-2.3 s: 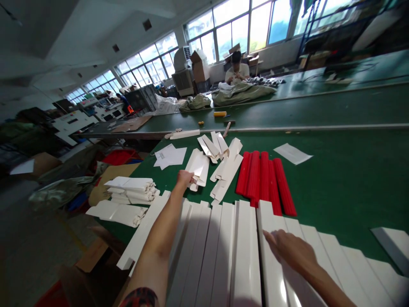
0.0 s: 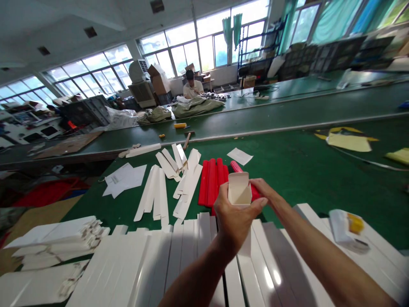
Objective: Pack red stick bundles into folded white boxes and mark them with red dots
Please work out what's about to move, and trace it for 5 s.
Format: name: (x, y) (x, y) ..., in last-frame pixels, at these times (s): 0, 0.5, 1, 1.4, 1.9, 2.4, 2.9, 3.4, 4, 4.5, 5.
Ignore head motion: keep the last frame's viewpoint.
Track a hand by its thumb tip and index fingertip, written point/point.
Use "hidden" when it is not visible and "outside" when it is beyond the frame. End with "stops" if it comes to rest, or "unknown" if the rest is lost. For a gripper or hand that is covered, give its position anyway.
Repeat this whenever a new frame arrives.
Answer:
long white box: (242, 213) (263, 214) (252, 221) (243, 227) (248, 218) (254, 208) (258, 231) (255, 234) (258, 234) (284, 233) (299, 240)
red stick bundle: hidden outside (275, 102) (270, 151) (254, 197) hidden hidden hidden hidden hidden hidden
left hand: (263, 197)/(238, 185) (284, 199)/(247, 180) unknown

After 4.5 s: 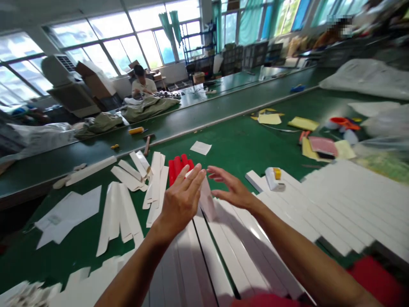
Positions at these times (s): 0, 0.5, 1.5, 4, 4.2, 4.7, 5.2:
long white box: (207, 198) (214, 199) (187, 205) (209, 247) (209, 243) hidden hidden
long white box: (111, 217) (111, 217) (111, 217) hidden (126, 200) (231, 176) (229, 186)
right hand: (213, 188)/(212, 167) (281, 176)/(280, 180) (249, 180)/(254, 184) (202, 221)/(206, 216) (196, 208)/(203, 191) (214, 193)/(241, 168) (222, 208)/(221, 197)

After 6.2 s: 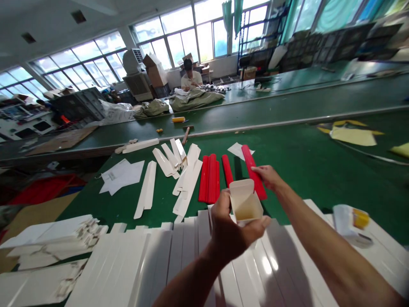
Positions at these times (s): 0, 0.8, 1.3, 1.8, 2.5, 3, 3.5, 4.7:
long white box: (247, 213) (269, 220) (275, 233) (274, 220) (268, 226) (266, 228) (264, 231) (261, 233)
red stick bundle: (254, 171) hidden (322, 123) (274, 204) (270, 203) hidden hidden hidden
left hand: (266, 220)/(244, 203) (291, 222)/(255, 183) (302, 225)/(266, 179) (293, 218)/(255, 176) (270, 197)/(270, 173) (268, 205)/(267, 182) (269, 198)/(274, 184) (261, 207)/(268, 192)
right hand: (248, 168)/(253, 173) (385, 184)/(389, 153) (299, 227)/(292, 206) (312, 206)/(280, 189) (276, 193)/(268, 183) (268, 208)/(265, 181) (250, 208)/(258, 179) (246, 210)/(247, 189)

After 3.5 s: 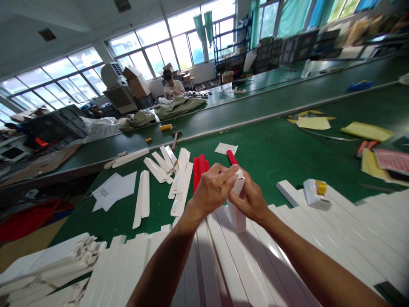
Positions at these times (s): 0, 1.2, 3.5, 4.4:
left hand: (237, 177)/(241, 167) (234, 186)/(239, 174) (237, 190)/(242, 176) (247, 194)/(242, 169)
right hand: (229, 189)/(232, 166) (226, 192)/(224, 175) (290, 187)/(298, 197) (240, 184)/(253, 193)

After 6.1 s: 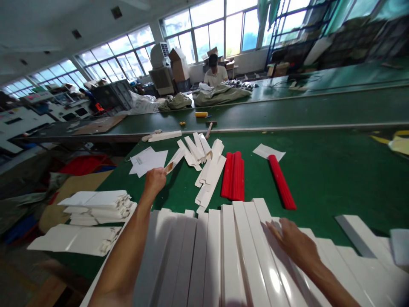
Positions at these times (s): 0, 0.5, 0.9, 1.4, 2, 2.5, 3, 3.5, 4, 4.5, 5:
long white box: (174, 160) outside outside (366, 186) outside hidden hidden hidden hidden hidden hidden
red stick bundle: (281, 181) (281, 181) (281, 181) (281, 181) (366, 160) hidden (392, 145) (357, 204) hidden hidden hidden
left hand: (167, 171)/(167, 177) (279, 200)/(273, 201) (343, 169)/(289, 141) (309, 171)/(278, 158) (370, 213)/(320, 167) outside/(361, 191) (397, 224)/(344, 180) outside/(354, 180) (355, 201)/(337, 167) (382, 220)/(388, 199) (377, 210)/(402, 202)
right hand: (271, 222)/(275, 222) (321, 257)/(305, 201) (321, 231)/(316, 229) (288, 191)/(281, 189) (369, 160)/(348, 165) outside (402, 211)/(407, 165) (404, 203)/(357, 191) (370, 198)/(357, 182) (370, 220)/(361, 188) (327, 213)/(355, 186)

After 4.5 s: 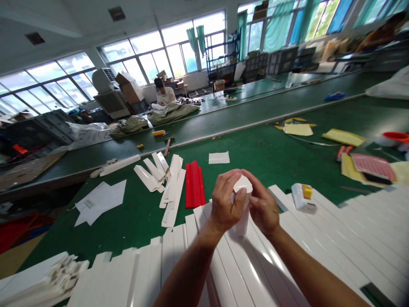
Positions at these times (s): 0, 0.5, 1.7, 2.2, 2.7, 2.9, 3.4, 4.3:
long white box: (242, 205) (240, 205) (250, 208) (246, 208) (237, 206) (240, 205) (240, 203) (234, 198)
left hand: (243, 190)/(244, 175) (240, 185)/(249, 176) (241, 195)/(254, 182) (238, 195)/(249, 182) (234, 190)/(240, 177) (239, 191)/(245, 178) (245, 194)/(240, 169) (234, 206)/(231, 173)
right hand: (246, 192)/(241, 171) (230, 195)/(238, 171) (313, 193)/(311, 196) (311, 202)/(308, 204) unknown

